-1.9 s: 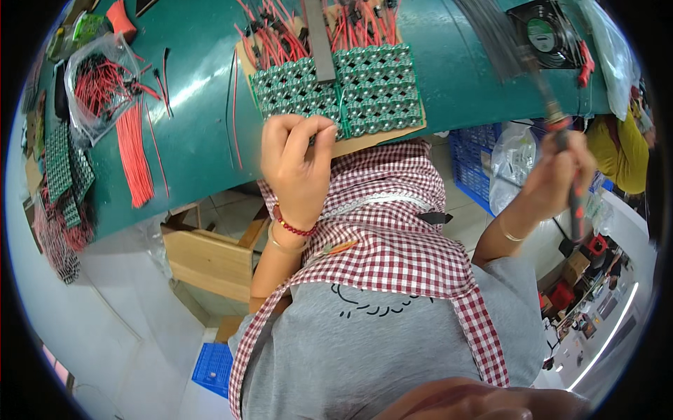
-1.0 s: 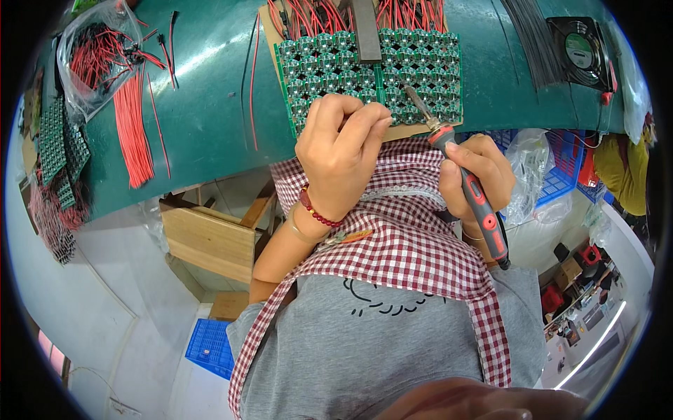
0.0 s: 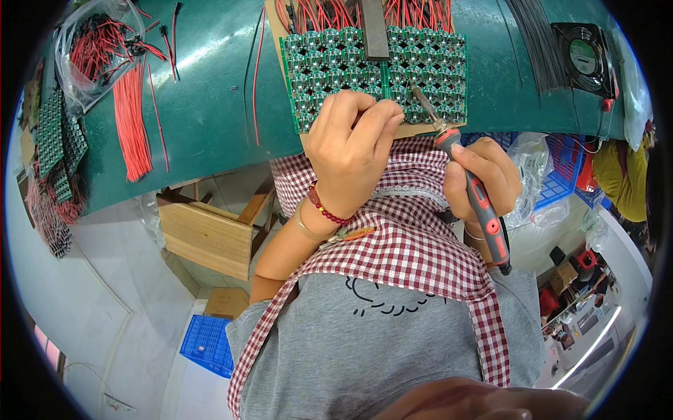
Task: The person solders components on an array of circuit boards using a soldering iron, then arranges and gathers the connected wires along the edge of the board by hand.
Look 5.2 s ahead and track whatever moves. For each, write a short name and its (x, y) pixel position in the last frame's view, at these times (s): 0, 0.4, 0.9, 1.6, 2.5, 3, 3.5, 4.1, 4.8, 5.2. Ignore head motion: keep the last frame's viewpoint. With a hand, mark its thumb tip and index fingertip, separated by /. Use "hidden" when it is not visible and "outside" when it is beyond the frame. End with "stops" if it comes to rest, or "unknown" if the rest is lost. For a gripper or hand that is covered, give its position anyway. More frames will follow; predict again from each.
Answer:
gray and red soldering iron: (468, 173) (472, 171) (486, 167) (478, 185) (464, 184) (465, 184) (464, 184) (473, 200) (462, 197) (473, 203)
thin silver solder wire: (407, 106) (407, 104) (408, 101) (403, 118) (406, 117) (406, 116) (405, 112) (403, 132) stops
left hand: (394, 115)/(390, 106) (395, 113)/(393, 107) (396, 110)/(393, 104) (389, 129)/(386, 122) (391, 122)/(389, 116) (392, 121)/(390, 114) (393, 122)/(389, 113) (390, 136)/(387, 133) (390, 134)/(387, 127) (390, 136)/(384, 133)
right hand: (449, 159)/(455, 146) (453, 158)/(461, 143) (466, 150)/(472, 136) (464, 183)/(477, 165) (448, 179)/(455, 164) (448, 180)/(453, 165) (447, 176)/(454, 157) (458, 198)/(467, 180) (445, 192)/(450, 177) (462, 205)/(472, 187)

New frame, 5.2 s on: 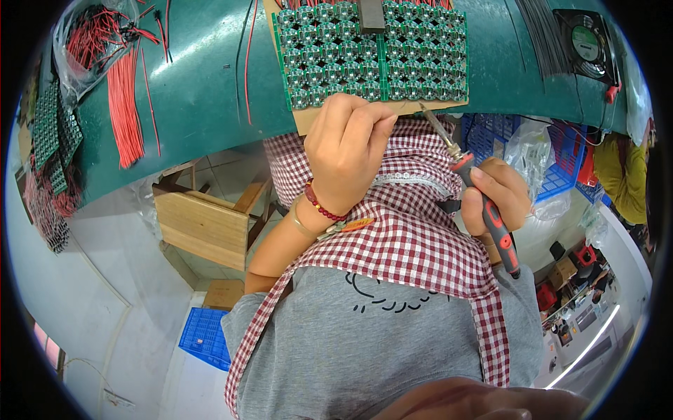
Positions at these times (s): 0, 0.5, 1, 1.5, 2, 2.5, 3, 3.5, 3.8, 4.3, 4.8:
gray and red soldering iron: (477, 186) (479, 180) (480, 178) (484, 181) (481, 179) (489, 165) (489, 162) (500, 163) (495, 162) (489, 165) (505, 114)
thin silver solder wire: (402, 109) (414, 111) (413, 109) (415, 108) (417, 106) (417, 89) (419, 87) (409, 77) (416, 83) (418, 87) (402, 86)
left hand: (389, 116)/(382, 112) (402, 120)/(395, 120) (400, 117)/(396, 111) (401, 113)/(396, 108) (402, 109)/(399, 107) (402, 94)/(395, 92) (403, 92)/(398, 90) (398, 83)/(395, 79) (403, 85)/(401, 82) (404, 90)/(402, 87) (425, 111)/(406, 110)
right hand: (466, 188)/(476, 169) (469, 179)/(477, 161) (466, 176)/(474, 158) (468, 177)/(476, 159) (466, 175)/(475, 158) (473, 158)/(482, 138) (472, 152)/(481, 134) (482, 153)/(490, 135) (477, 149)/(485, 132) (473, 150)/(481, 135) (470, 129)/(492, 102)

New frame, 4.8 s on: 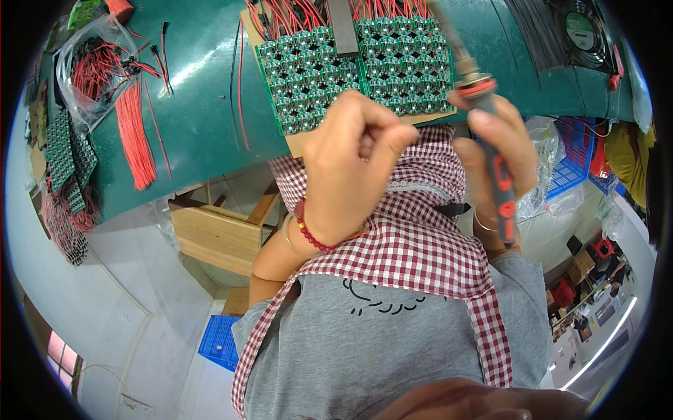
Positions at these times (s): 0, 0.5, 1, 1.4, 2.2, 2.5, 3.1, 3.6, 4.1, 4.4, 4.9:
gray and red soldering iron: (485, 121) (527, 123) (487, 150) (489, 156) (479, 162) (491, 164) (479, 141) (484, 142) (481, 143) (490, 144) (484, 140)
thin silver solder wire: (383, 101) (364, 103) (374, 102) (376, 102) (384, 97) (381, 93) (385, 85) (387, 79) stops
left hand: (406, 125)/(386, 126) (351, 119)/(339, 128) (357, 119)/(346, 131) (359, 115)/(346, 128) (364, 112)/(351, 127) (361, 108)/(350, 122) unknown
right hand: (451, 139)/(467, 111) (502, 129)/(511, 114) (469, 137)/(471, 123) (471, 140)/(474, 126) (458, 141)/(466, 126) (473, 141)/(484, 128) (460, 119)/(464, 105) (467, 122)/(472, 110) (460, 119)/(466, 108) (470, 119)/(476, 108) (463, 115)/(469, 105)

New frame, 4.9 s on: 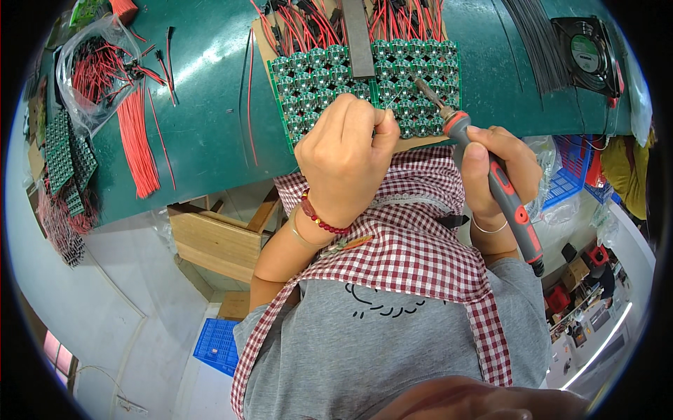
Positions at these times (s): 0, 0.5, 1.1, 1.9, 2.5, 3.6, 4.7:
gray and red soldering iron: (487, 165) (508, 170) (491, 146) (492, 144) (492, 144) (490, 149) (485, 145)
thin silver solder wire: (400, 97) (393, 89) (397, 75) (400, 76) (403, 72) (408, 70) (412, 72)
left hand: (377, 110)/(369, 126) (376, 104)/(368, 117) (380, 95)/(371, 106) (382, 98)/(375, 103) (384, 87)/(381, 97) (397, 91)/(391, 93) (403, 93)/(396, 92)
right hand: (469, 140)/(475, 130) (498, 147)/(508, 136) (470, 120)/(476, 108) (469, 118)/(475, 106) (472, 120)/(476, 106) (474, 128)/(479, 115) (469, 129)/(477, 118)

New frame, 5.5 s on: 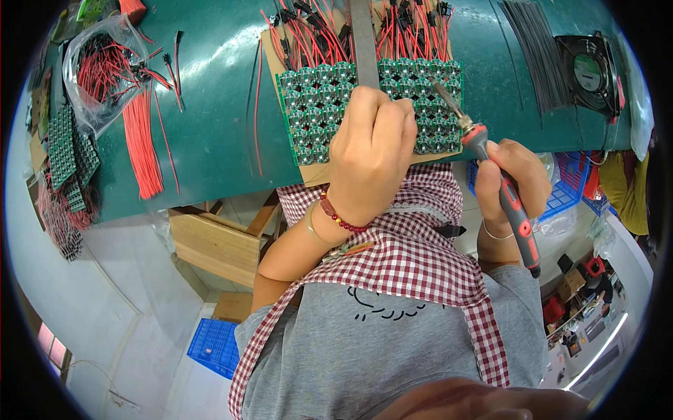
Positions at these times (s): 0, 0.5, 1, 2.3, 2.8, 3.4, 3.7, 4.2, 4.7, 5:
gray and red soldering iron: (496, 170) (484, 161) (500, 182) (631, 164) (487, 176) (473, 175) (471, 179) (480, 199) (470, 191) (475, 199)
thin silver solder wire: (412, 90) (412, 86) (415, 103) (391, 130) (404, 114) (406, 110) (410, 108) (413, 134) (411, 126) (409, 126)
left hand: (404, 108)/(403, 106) (405, 104)/(402, 102) (403, 114)/(399, 111) (377, 147)/(371, 152) (391, 127)/(388, 125) (391, 120)/(390, 120) (394, 120)/(391, 120) (398, 139)/(393, 141) (398, 138)/(393, 138) (398, 137)/(393, 132)
right hand: (482, 155)/(491, 143) (466, 144)/(474, 133) (489, 172)/(498, 158) (634, 163)/(632, 147) (473, 165)/(480, 149) (460, 163)/(468, 147) (455, 165)/(466, 150) (469, 188)/(477, 171) (457, 179)/(465, 162) (463, 188)/(473, 172)

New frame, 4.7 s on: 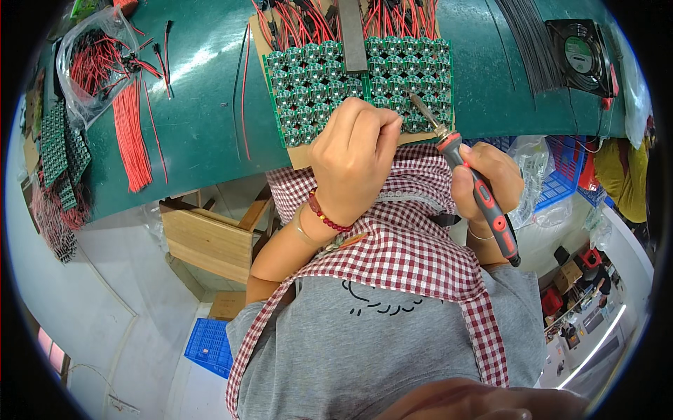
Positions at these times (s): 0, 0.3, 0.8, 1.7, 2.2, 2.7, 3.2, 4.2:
gray and red soldering iron: (470, 175) (477, 183) (472, 192) (471, 206) (458, 202) (474, 203) stops
thin silver solder wire: (406, 108) (403, 107) (407, 125) (407, 137) (406, 133) (408, 137) (411, 134) (412, 131)
left hand: (391, 121)/(386, 120) (391, 120)/(386, 114) (392, 135)/(388, 132) (395, 142)/(391, 140) (394, 138)/(388, 137) (397, 142)/(391, 143) (398, 139)/(394, 141) (403, 134)/(400, 134)
right hand: (456, 163)/(464, 144) (462, 172)/(473, 154) (460, 183)/(468, 165) (458, 202)/(467, 184) (446, 198)/(454, 181) (465, 202)/(473, 184) (457, 194)/(466, 177) (462, 200)/(470, 182)

